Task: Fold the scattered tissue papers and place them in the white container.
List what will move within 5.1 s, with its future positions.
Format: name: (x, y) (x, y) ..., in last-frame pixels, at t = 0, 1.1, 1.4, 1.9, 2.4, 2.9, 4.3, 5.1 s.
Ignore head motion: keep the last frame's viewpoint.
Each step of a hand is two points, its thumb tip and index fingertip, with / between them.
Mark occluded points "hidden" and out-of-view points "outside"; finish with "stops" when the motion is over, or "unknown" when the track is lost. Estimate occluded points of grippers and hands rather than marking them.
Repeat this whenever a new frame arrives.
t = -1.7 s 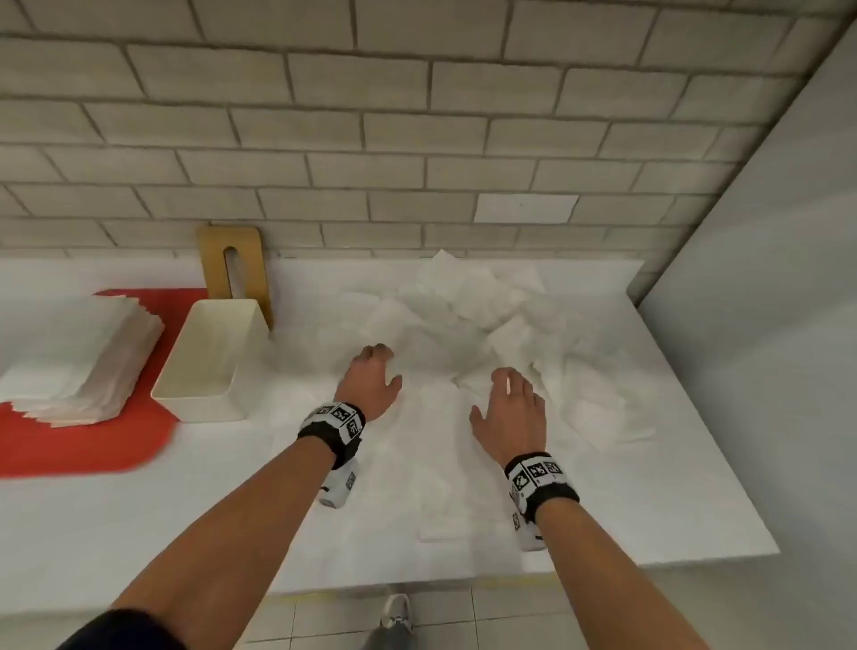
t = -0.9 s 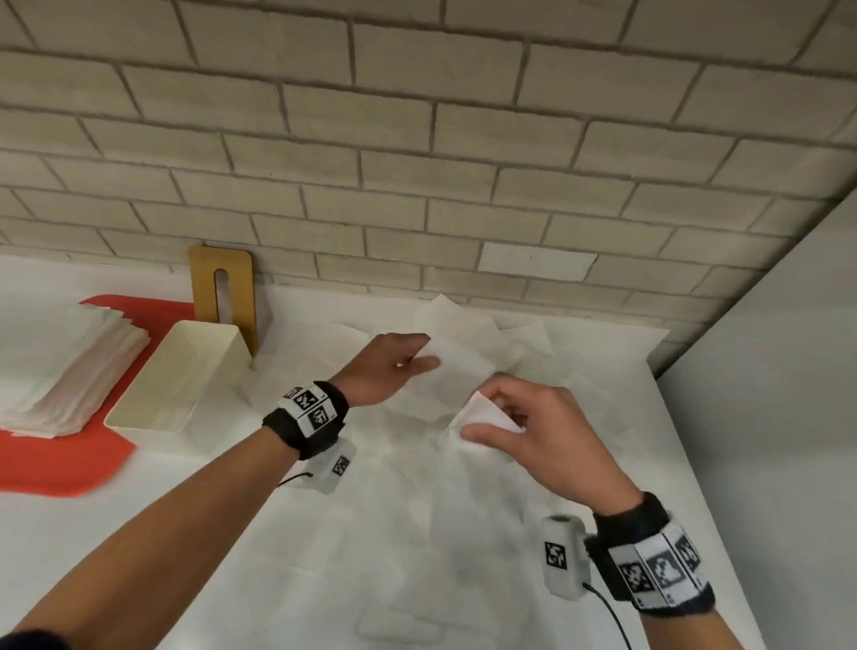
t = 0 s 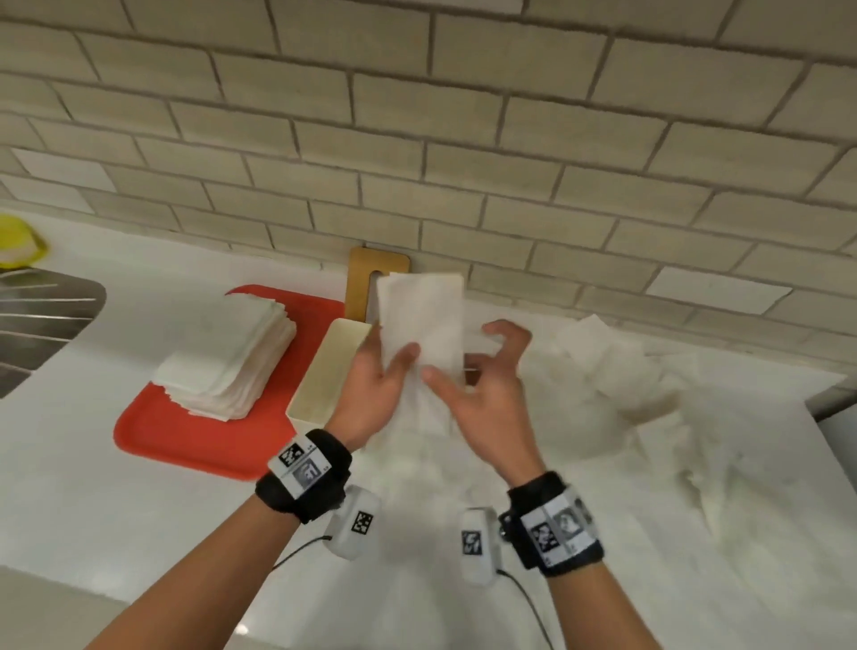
white tissue paper: (420, 342) (377, 389) (355, 383) (360, 371) hidden hidden hidden hidden
white tissue paper: hidden hidden hidden (463, 429) (381, 355) (343, 363) (348, 377) (348, 377)
white tissue paper: hidden hidden hidden hidden hidden hidden (498, 463) (543, 453)
left hand: (411, 341)/(406, 320) (360, 380)/(362, 354) (338, 356)/(349, 342) (348, 390)/(327, 353) (369, 343)/(372, 329) (305, 380)/(313, 349) (456, 402)/(438, 402) (468, 442)/(470, 439)
right hand: (429, 369)/(482, 335) (374, 381)/(384, 372) (441, 396)/(429, 362) (450, 410)/(450, 394) (387, 320)/(400, 321) (340, 383)/(346, 374) (506, 453)/(519, 448) (551, 481)/(592, 419)

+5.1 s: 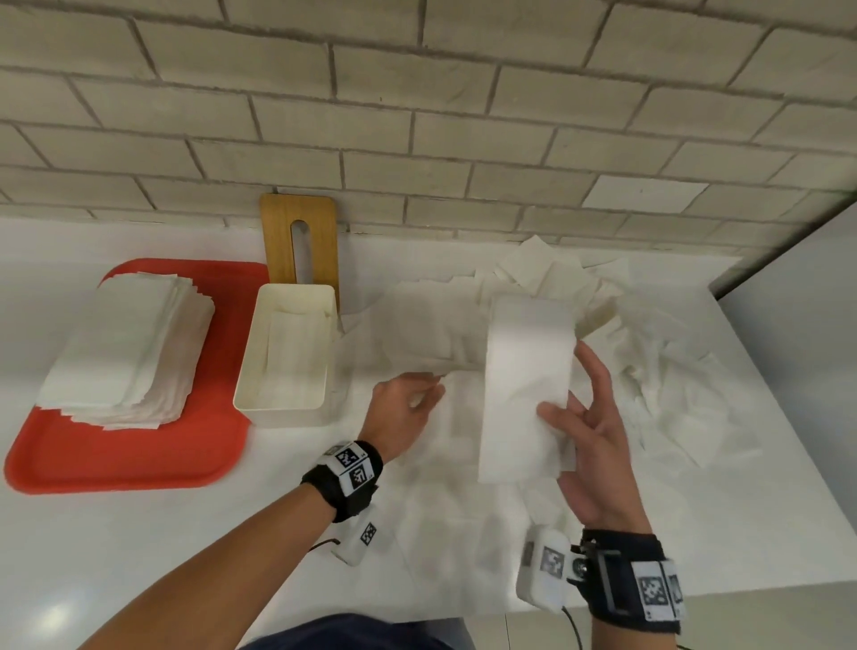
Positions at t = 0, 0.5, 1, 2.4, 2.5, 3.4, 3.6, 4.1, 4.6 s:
white tissue paper: (526, 389) (434, 410) (429, 406) (349, 374) (321, 355) hidden hidden hidden hidden
white tissue paper: hidden hidden (412, 501) (303, 477) (264, 480) (204, 374) (228, 310) (282, 328) (293, 349)
left hand: (441, 389)/(441, 384) (396, 350)/(423, 359) (392, 407)/(375, 375) (308, 442)/(294, 432) (279, 451)/(267, 430) (204, 340)/(198, 319) (200, 259)/(194, 240) (242, 374)/(239, 344) (277, 368)/(281, 341)
right hand: (538, 413)/(569, 345) (461, 416)/(472, 381) (485, 422)/(492, 416) (309, 361)/(289, 337) (280, 322)/(265, 296) (256, 248)/(261, 249) (246, 331)/(290, 276) (289, 374)/(308, 328) (424, 382)/(434, 339)

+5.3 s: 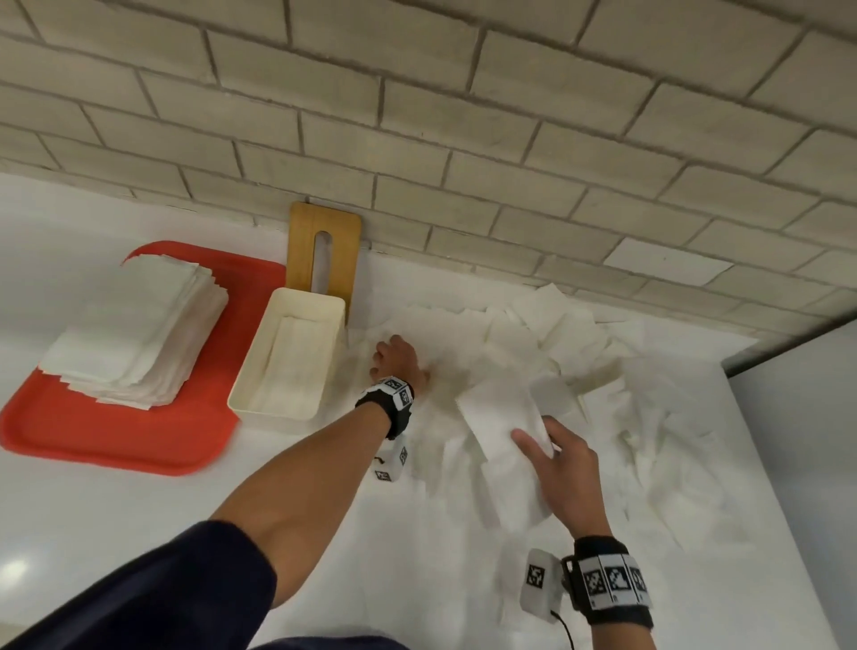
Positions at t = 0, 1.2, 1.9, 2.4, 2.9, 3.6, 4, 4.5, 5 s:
white tissue paper: (509, 442) (393, 405) (291, 342) hidden hidden hidden hidden hidden hidden
white tissue paper: hidden hidden (177, 408) (302, 338) (301, 344) (291, 364) stops
white tissue paper: hidden hidden hidden hidden (352, 525) (367, 425) (404, 406) (480, 485) (385, 499)
white tissue paper: hidden hidden hidden hidden hidden hidden hidden (366, 556) (352, 472)
left hand: (425, 373)/(391, 341) (352, 465)/(325, 470) (147, 415)/(189, 364) (268, 351)/(284, 319) (308, 373)/(316, 348) (325, 405)/(310, 442) (350, 445)/(340, 433) (362, 557)/(389, 505) (344, 453)/(372, 441)
right hand: (516, 433)/(519, 438) (407, 366)/(440, 304) (299, 368)/(316, 323) (394, 371)/(394, 366) (357, 496)/(365, 474) (418, 418)/(427, 429) (444, 359)/(455, 361) (526, 444)/(517, 457) (424, 435)/(416, 448)

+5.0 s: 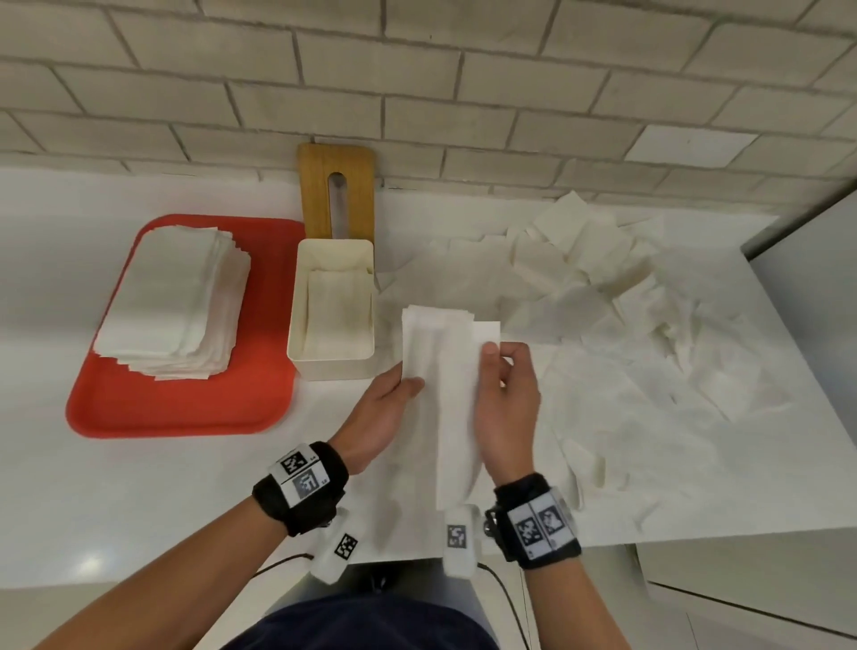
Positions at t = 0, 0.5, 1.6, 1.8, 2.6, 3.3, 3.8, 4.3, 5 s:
white tissue paper: (469, 409) (417, 364) hidden hidden hidden hidden hidden hidden hidden
white tissue paper: (426, 395) (404, 366) (334, 307) (320, 273) (337, 308) stops
white tissue paper: hidden hidden hidden hidden hidden (443, 377) (433, 374) (455, 362) (481, 379)
white tissue paper: hidden hidden hidden hidden hidden (485, 274) (487, 260) (523, 317) (479, 369)
left hand: (414, 379)/(438, 364) (398, 385)/(415, 370) (300, 268)/(282, 234) (297, 299)/(266, 261) (357, 332)/(361, 311) (437, 358)/(413, 341) (434, 356)/(393, 327) (437, 340)/(456, 337) (454, 333)/(444, 363)
right hand: (494, 345)/(487, 360) (417, 357)/(458, 340) (374, 348)/(359, 336) (342, 310)/(342, 302) (473, 290)/(475, 278) (483, 292)/(499, 293) (492, 240)/(489, 232) (544, 336)/(548, 308) (490, 377)/(507, 332)

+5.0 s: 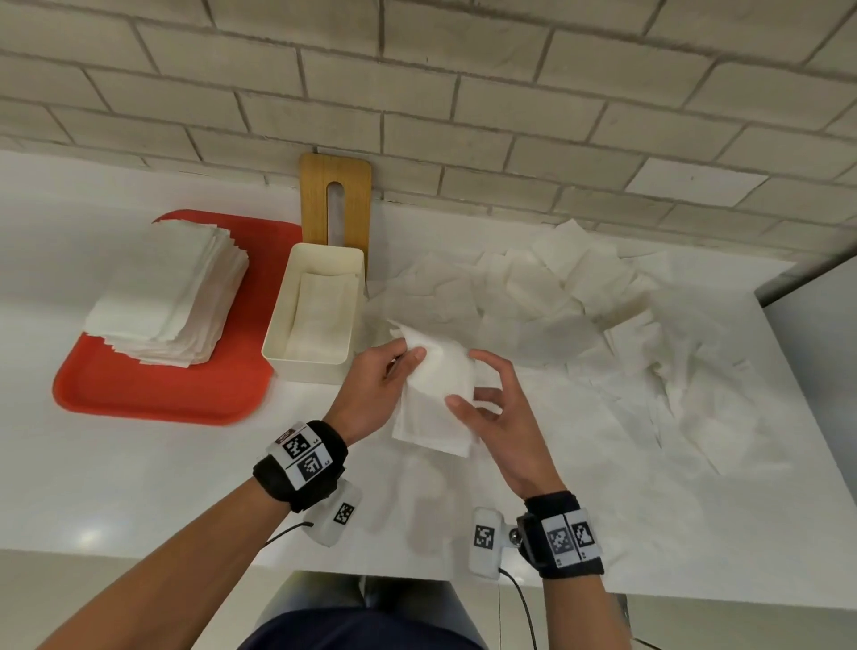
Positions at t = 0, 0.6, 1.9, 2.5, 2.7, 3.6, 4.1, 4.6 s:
white tissue paper: (431, 395) (324, 373) (203, 275) (295, 278) (301, 273) (304, 296) stops
white tissue paper: (439, 386) (353, 365) hidden hidden hidden hidden hidden hidden
white tissue paper: hidden hidden hidden hidden hidden (436, 342) (383, 331) (361, 333)
white tissue paper: hidden hidden hidden hidden hidden hidden (462, 378) (399, 327)
left hand: (418, 347)/(408, 376) (339, 302)/(364, 292) (209, 255)/(217, 243) (293, 322)/(298, 281) (293, 330)/(303, 324) (377, 367)/(382, 364) (379, 326)/(375, 300) (342, 304)/(363, 312)
right hand: (448, 396)/(473, 352) (350, 356)/(380, 331) (294, 258)/(309, 285) (331, 306)/(335, 282) (315, 319)/(326, 299) (438, 336)/(455, 358) (448, 355)/(482, 347) (408, 304)/(414, 274)

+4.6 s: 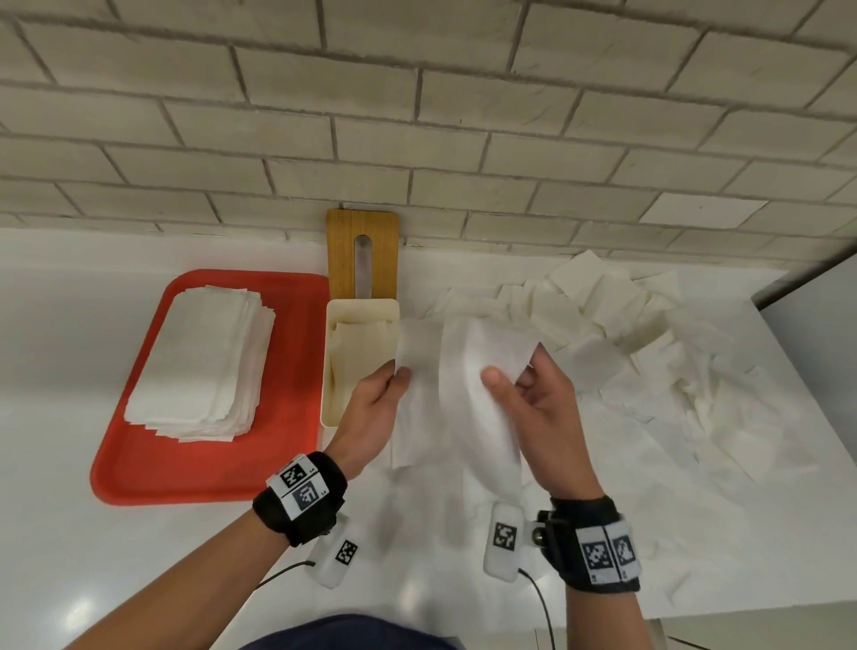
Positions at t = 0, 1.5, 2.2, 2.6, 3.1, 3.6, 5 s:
white tissue paper: (419, 393) (379, 363) hidden hidden hidden hidden hidden
white tissue paper: hidden (527, 364) (368, 362) (374, 360) hidden hidden hidden
white tissue paper: hidden hidden (448, 378) (448, 378) (379, 347) (364, 355) hidden
white tissue paper: hidden hidden hidden hidden hidden (439, 378) (369, 355)
left hand: (402, 368)/(421, 372) (389, 345)/(369, 311) (373, 360)/(361, 306) (370, 374)/(369, 363) (382, 325)/(348, 273) (356, 343)/(373, 326) (339, 367)/(334, 316)
right hand: (490, 375)/(490, 343) (510, 386)/(554, 365) (448, 382)/(473, 360) (467, 363)/(481, 363) (393, 370)/(418, 355) (367, 393)/(367, 384) (421, 385)/(443, 332)

